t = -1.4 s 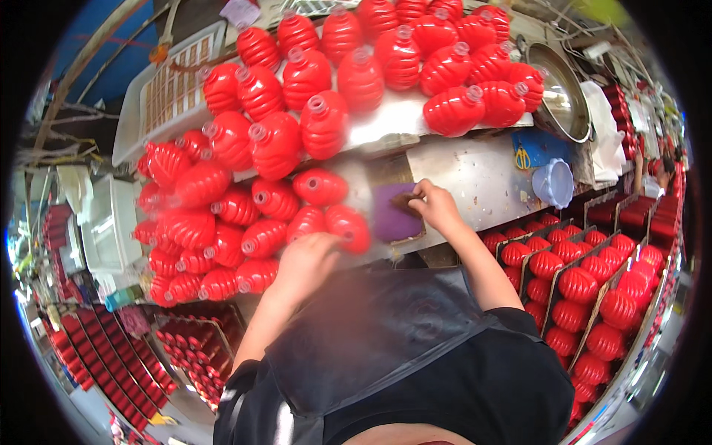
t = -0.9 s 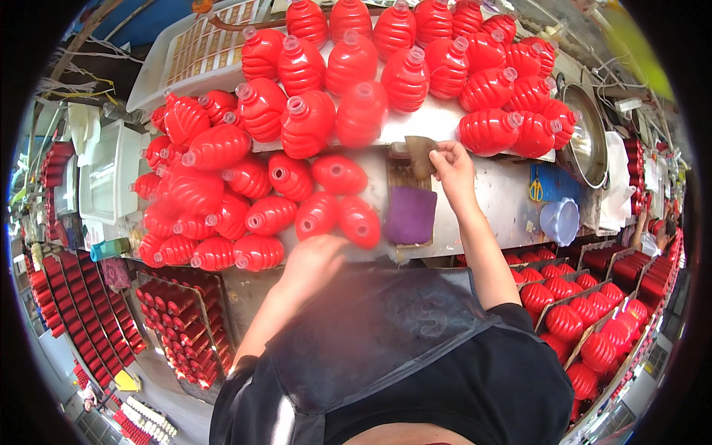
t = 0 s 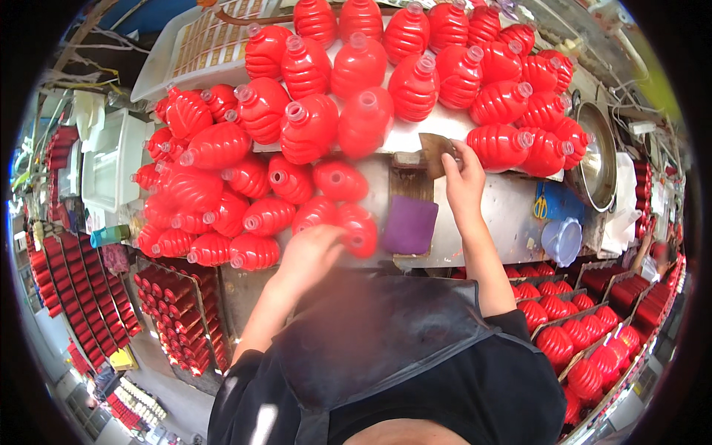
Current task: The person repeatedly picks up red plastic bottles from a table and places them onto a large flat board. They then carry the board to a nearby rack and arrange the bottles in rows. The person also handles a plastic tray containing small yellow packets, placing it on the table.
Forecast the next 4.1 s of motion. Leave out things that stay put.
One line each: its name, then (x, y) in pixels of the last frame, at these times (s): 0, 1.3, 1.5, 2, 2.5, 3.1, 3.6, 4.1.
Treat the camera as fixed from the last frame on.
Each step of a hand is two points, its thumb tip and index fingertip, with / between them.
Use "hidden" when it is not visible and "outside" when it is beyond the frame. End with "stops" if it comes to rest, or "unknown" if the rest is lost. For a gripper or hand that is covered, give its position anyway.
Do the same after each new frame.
brown scraper card: (437, 154) (446, 204) stops
left hand: (342, 248)/(343, 233) (182, 64)/(190, 61) (194, 42)/(206, 36) (219, 44)/(225, 42) (243, 59)/(244, 63) (252, 68)/(247, 66) (249, 68)/(245, 64) (224, 55)/(236, 58)
right hand: (447, 157)/(452, 143) (425, 127)/(430, 128) (426, 126)/(432, 130) (429, 133)/(434, 134) stops

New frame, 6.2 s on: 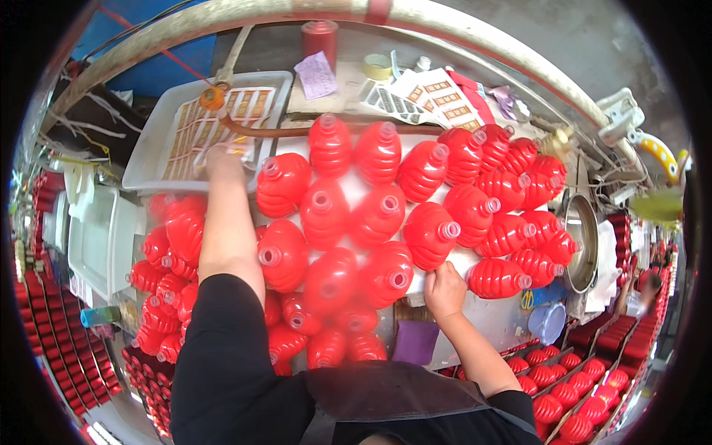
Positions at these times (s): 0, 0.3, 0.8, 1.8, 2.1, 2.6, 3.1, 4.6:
sheets of gold labels: (217, 131) (218, 129) (202, 107) (138, 223) (200, 288) (224, 312) (225, 322) (220, 344)
left hand: (230, 141)/(236, 140) (215, 149)/(216, 146) (170, 119)/(169, 116) (106, 249)/(108, 229) (206, 320)/(206, 300) (262, 337)/(267, 317) (187, 368)/(190, 338) (89, 345)/(100, 321)
right hand: (435, 272)/(438, 269) (433, 272)/(436, 270) (435, 267)/(437, 264) (433, 254)/(437, 253) (435, 273)/(434, 271) (306, 333)/(295, 313) (312, 338)/(298, 308) (340, 430)/(317, 393)

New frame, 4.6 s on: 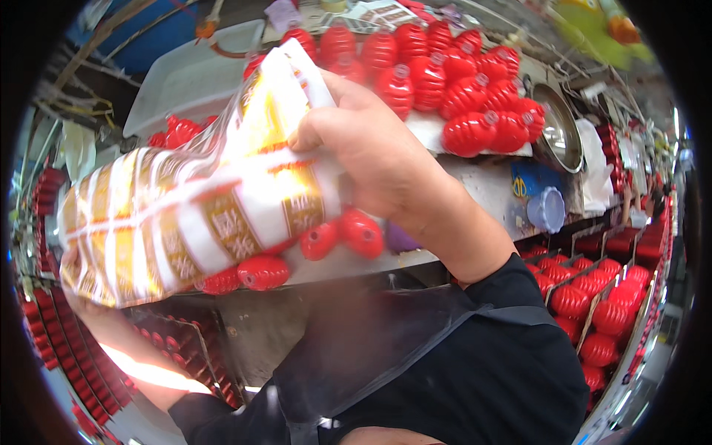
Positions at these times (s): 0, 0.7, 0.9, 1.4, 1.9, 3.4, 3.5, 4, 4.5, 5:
sheets of gold labels: (206, 200) (528, 269) (509, 232) (468, 215) (462, 216) (463, 228) (466, 227) (479, 225) (472, 219) (464, 212)
left hand: (81, 245)/(96, 222) (460, 254)/(456, 217) (467, 222)/(458, 192) (444, 248)/(442, 240) (435, 257)/(437, 250) (422, 272)/(419, 277) (423, 273)/(418, 281) (434, 272)/(429, 280) (421, 259)/(422, 267) (417, 255)/(415, 262)
right hand: (297, 134)/(274, 93) (584, 260)/(578, 225) (561, 234)/(557, 211) (510, 235)/(520, 221) (503, 256)/(492, 253) (515, 255)/(514, 252) (517, 254)/(515, 249) (529, 231)/(527, 221) (526, 236)/(526, 228) (509, 247)/(508, 240)

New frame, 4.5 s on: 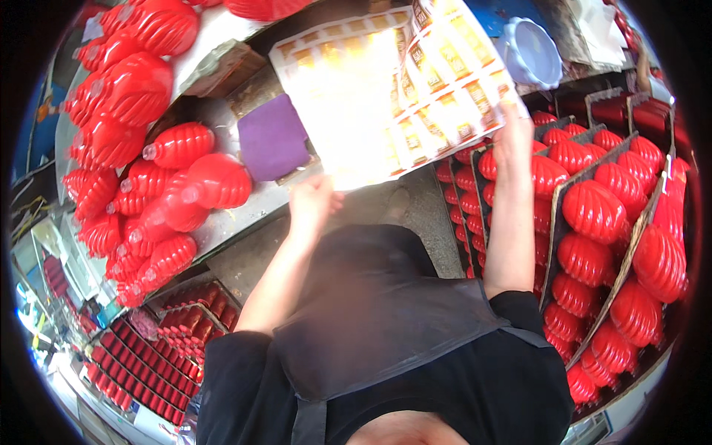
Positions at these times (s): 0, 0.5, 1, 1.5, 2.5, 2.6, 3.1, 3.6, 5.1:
sheets of gold labels: (392, 95) (383, 89) (383, 84) (394, 85) (398, 123) (402, 120) outside (397, 72) (421, 47)
left hand: (330, 177)/(339, 186) (322, 173)/(329, 181) (330, 173)/(327, 185) (349, 158)/(341, 162) (416, 72)/(411, 68) (443, 61)/(437, 58) unknown
right hand: (502, 99)/(500, 87) (486, 120)/(483, 110) (486, 114)/(493, 113) (453, 127)/(459, 116) (424, 166)/(437, 143) (421, 171)/(438, 147) (528, 64)/(526, 54) outside (362, 135)/(359, 118)

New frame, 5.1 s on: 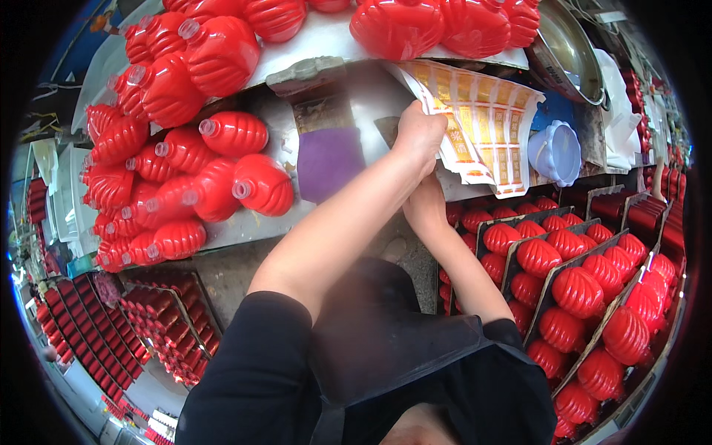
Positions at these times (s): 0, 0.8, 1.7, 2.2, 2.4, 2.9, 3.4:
brown scraper card: (388, 130) (399, 251) (407, 241) (411, 235) (416, 217) (403, 169) (403, 169)
sheets of gold labels: (476, 125) (446, 140) stops
left hand: (443, 121)/(445, 103) (386, 163)/(372, 136) (330, 223)/(342, 203) (328, 225)/(342, 206) (328, 226)/(341, 206) (327, 224)/(338, 204) (326, 216)/(337, 192)
right hand: (404, 185)/(406, 169) (408, 246)/(406, 230) (408, 215)/(417, 205) (407, 211)/(411, 206) (417, 191)/(416, 189) (432, 198)/(434, 177) (428, 352)/(436, 342)

